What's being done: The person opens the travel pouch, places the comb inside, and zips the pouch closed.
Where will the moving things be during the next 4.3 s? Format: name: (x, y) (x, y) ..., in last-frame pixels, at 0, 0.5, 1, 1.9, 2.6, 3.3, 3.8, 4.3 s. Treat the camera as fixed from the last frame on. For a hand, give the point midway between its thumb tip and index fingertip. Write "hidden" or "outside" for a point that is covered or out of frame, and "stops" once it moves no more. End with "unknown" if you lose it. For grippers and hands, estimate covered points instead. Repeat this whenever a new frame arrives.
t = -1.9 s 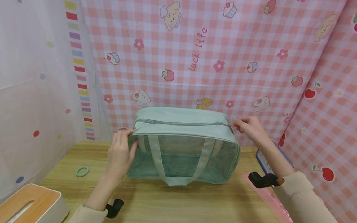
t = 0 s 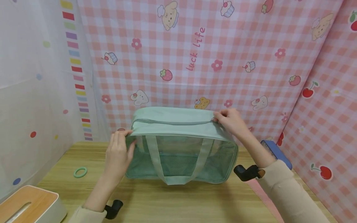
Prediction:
right hand: (212, 116) (203, 114) (196, 115) (175, 117) (154, 117) (136, 121) (170, 115) (243, 149)

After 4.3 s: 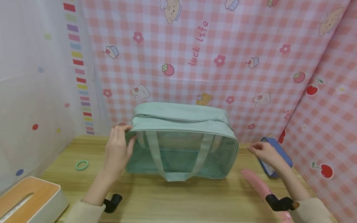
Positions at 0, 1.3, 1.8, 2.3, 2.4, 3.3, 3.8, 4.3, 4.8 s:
pink comb: (266, 192) hidden hidden (252, 127) (241, 126) (186, 144) (184, 155) stops
left hand: (135, 131) (167, 119) (168, 119) (168, 119) (167, 119) (167, 120) (168, 119) (157, 113) (140, 132)

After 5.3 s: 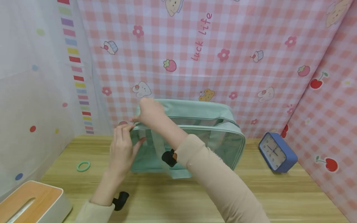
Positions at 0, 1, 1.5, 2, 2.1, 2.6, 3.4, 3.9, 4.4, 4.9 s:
right hand: (138, 117) (146, 112) (146, 113) (149, 111) (150, 110) (161, 108) (184, 110) (195, 114) (207, 113) (216, 112)

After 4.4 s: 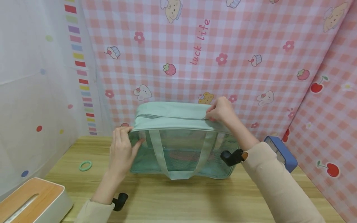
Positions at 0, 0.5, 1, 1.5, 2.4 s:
right hand: (205, 115) (214, 114) (224, 114) (235, 123) unknown

